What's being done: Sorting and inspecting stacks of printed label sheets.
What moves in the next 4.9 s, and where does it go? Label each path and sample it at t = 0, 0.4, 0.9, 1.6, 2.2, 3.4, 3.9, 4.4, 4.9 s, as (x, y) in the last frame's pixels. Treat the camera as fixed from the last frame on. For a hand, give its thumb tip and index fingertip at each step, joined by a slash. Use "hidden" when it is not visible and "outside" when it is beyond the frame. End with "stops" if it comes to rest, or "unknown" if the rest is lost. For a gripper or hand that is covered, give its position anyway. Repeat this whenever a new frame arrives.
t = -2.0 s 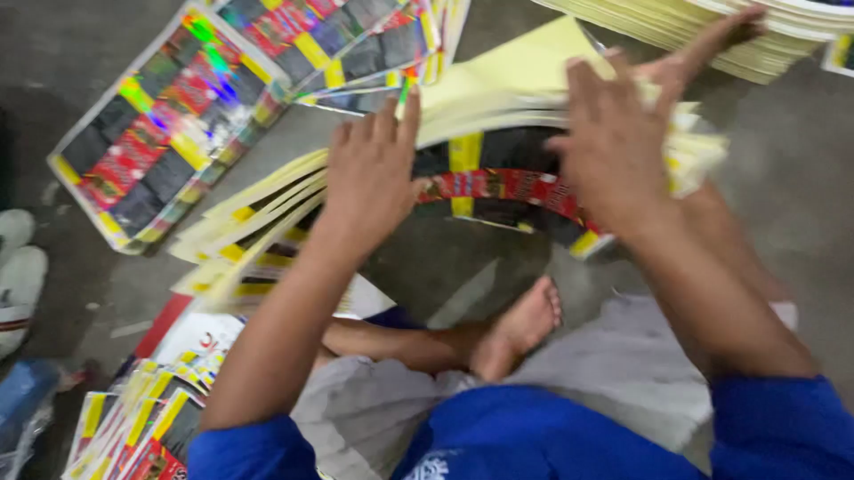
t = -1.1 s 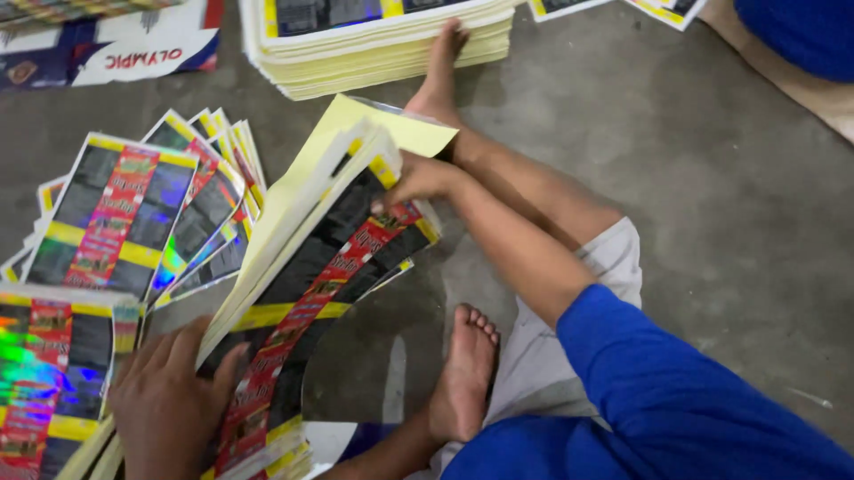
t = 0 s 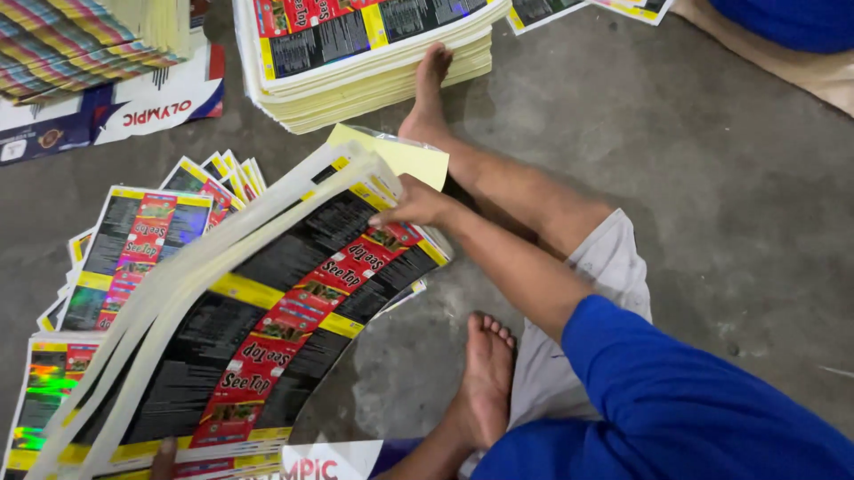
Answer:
stack of printed label sheets: (267, 320) (323, 330) (313, 312) (309, 306) (275, 330) (331, 295) (343, 306) (394, 312) (274, 305)
left hand: (472, 328)/(489, 324) (469, 318)/(485, 328) (468, 319)/(486, 330) (273, 340)/(208, 292) (179, 398)/(156, 374) (303, 383)/(297, 379) (314, 342)/(308, 338) (311, 332)/(314, 328) (191, 427)/(158, 404)
right hand: (374, 226)/(376, 211) (429, 224)/(411, 190) (427, 212)/(414, 192) (430, 232)/(411, 197) (422, 266)/(417, 239) (426, 273)/(425, 267) (391, 258)/(397, 250) (413, 230)/(418, 229) (427, 237)/(414, 202)

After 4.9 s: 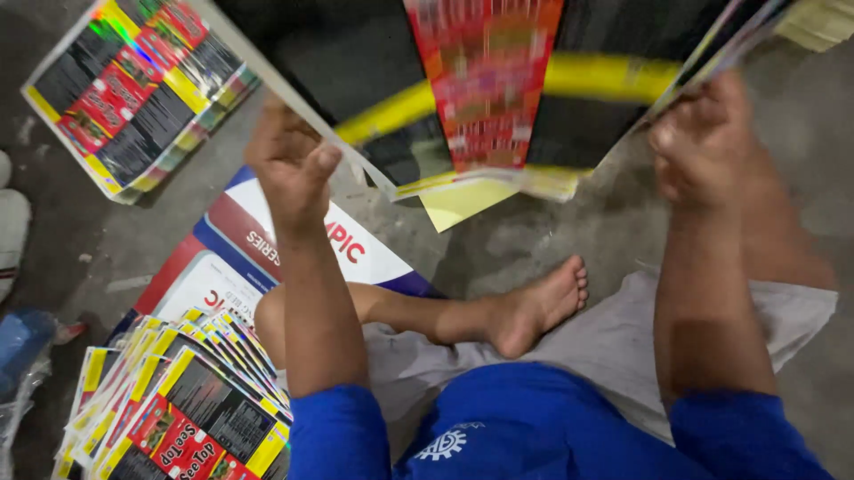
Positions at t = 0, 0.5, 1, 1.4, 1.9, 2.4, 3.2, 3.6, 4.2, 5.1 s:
stack of printed label sheets: (487, 73) (508, 62) (510, 93) (521, 64) (523, 75) (575, 67) (471, 174) (476, 184) (473, 174) (484, 114)
left hand: (362, 122)/(342, 83) (357, 191)/(322, 121) (377, 195)/(350, 156) (390, 171)/(368, 144) (386, 163)/(371, 143) (396, 59)/(359, 34) (355, 216)/(354, 213) (354, 191)/(353, 193) (345, 190)/(349, 185) (338, 179)/(332, 175)
right hand: (670, 125)/(690, 78) (625, 171)/(655, 100) (608, 156)/(644, 91) (613, 134)/(657, 80) (641, 140)/(672, 98) (616, 143)/(628, 123) (674, 214)/(605, 176) (595, 156)/(597, 154) (605, 143)/(599, 133) (659, 106)/(681, 80)

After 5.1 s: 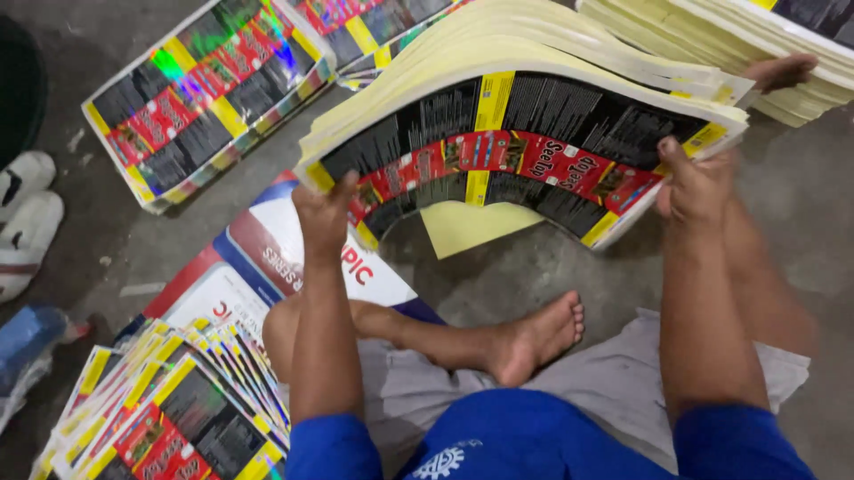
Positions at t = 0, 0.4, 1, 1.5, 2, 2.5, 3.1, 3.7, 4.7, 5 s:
stack of printed label sheets: (500, 133) (522, 134) (515, 140) (526, 142) (510, 138) (504, 133) (512, 136) (507, 131) (530, 138) (525, 135)
left hand: (354, 180)/(348, 176) (345, 207)/(252, 136) (430, 181)/(366, 91) (424, 189)/(371, 95) (427, 184)/(395, 87) (436, 184)/(419, 97) (426, 178)/(404, 89) (431, 180)/(417, 94) (419, 177)/(432, 102) (419, 172)/(434, 104)
right hand: (660, 142)/(682, 121) (686, 168)/(725, 118) (621, 173)/(668, 72) (614, 182)/(659, 105) (550, 126)/(549, 89) (553, 183)/(575, 99) (606, 115)/(604, 114) (576, 163)/(599, 103) (689, 196)/(625, 148) (694, 139)/(647, 153)

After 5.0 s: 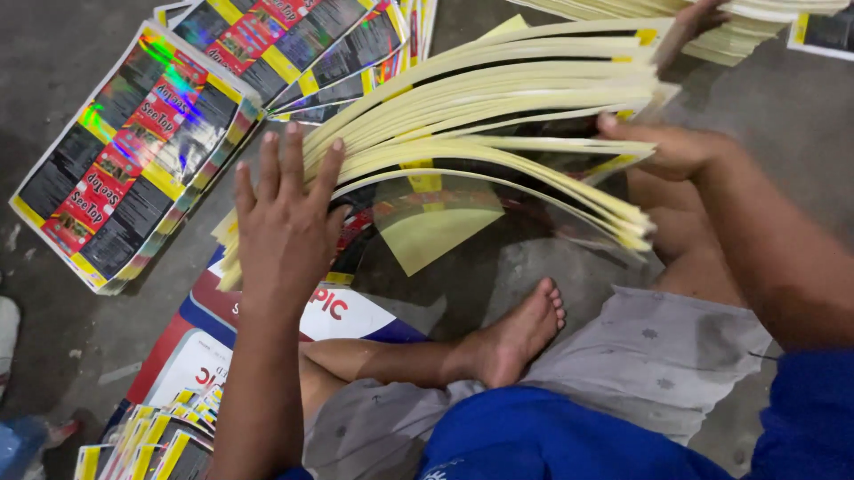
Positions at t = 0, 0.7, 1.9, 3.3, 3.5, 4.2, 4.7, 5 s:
stack of printed label sheets: (447, 147) (459, 142) (428, 138) (440, 137) (437, 135) (453, 142) (444, 139) (446, 140)
left hand: (346, 209)/(338, 142) (345, 213)/(338, 150) (362, 215)/(325, 137) (345, 199)/(318, 131) (340, 198)/(327, 137) (342, 199)/(324, 138) (337, 183)/(316, 147) (349, 202)/(323, 151)
right hand: (617, 114)/(579, 134) (639, 97)/(570, 103) (518, 152)/(532, 78) (569, 86)/(582, 92) (573, 113)/(573, 109) (597, 151)/(568, 132) (462, 326)/(443, 225) (628, 100)/outside

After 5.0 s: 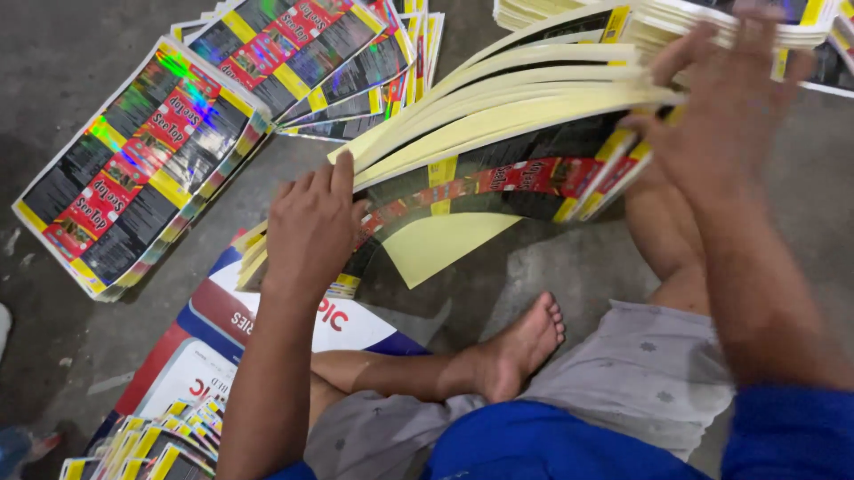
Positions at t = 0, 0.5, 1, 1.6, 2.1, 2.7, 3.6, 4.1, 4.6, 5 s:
stack of printed label sheets: (460, 153) (449, 156) (426, 148) (436, 160) (442, 177) (448, 167) (454, 174) (462, 166) (458, 175) (454, 176)
left hand: (365, 209)/(344, 159) (354, 216)/(341, 167) (279, 278)/(212, 260) (272, 224)/(249, 206) (308, 243)/(267, 221) (394, 195)/(359, 114) (400, 213)/(402, 136) (405, 208)/(403, 133) (401, 227)/(405, 146) (417, 221)/(387, 128)
right hand: (630, 125)/(710, 30) (574, 111)/(690, 11) (583, 124)/(702, 45) (603, 130)/(623, 93) (576, 164)/(597, 115) (562, 157)/(607, 120) (521, 172)/(534, 125) (535, 179)/(526, 117) (537, 181)/(542, 140) (541, 193)/(540, 180)

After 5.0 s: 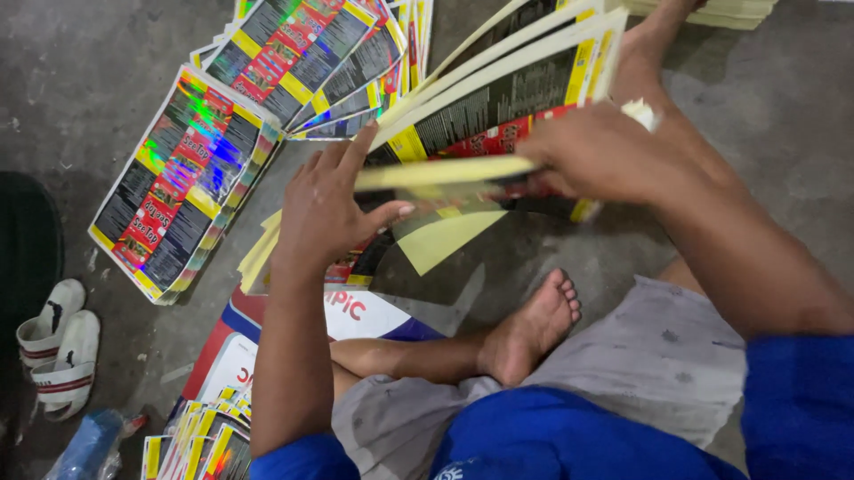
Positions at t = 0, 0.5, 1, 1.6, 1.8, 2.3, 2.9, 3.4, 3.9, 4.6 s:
stack of printed label sheets: (447, 160) (450, 159) (444, 161) (454, 167) (443, 174) (451, 177) (444, 159) (423, 157) (456, 143) (478, 149)
left hand: (413, 210)/(369, 121) (409, 209)/(367, 123) (400, 215)/(372, 154) (399, 223)/(370, 168) (387, 201)/(359, 164) (432, 159)/(410, 156) (383, 82)/(380, 50) (302, 103)/(302, 87) (348, 180)/(346, 174) (469, 209)/(429, 117)
right hand: (544, 166)/(541, 152) (533, 157)/(524, 94) (535, 152)/(525, 111) (539, 162)/(531, 135) (544, 157)/(531, 148) (532, 164)/(520, 149) (530, 167)/(527, 150) (536, 160)/(527, 142) (531, 122)/(506, 30) (541, 92)/(525, 73)

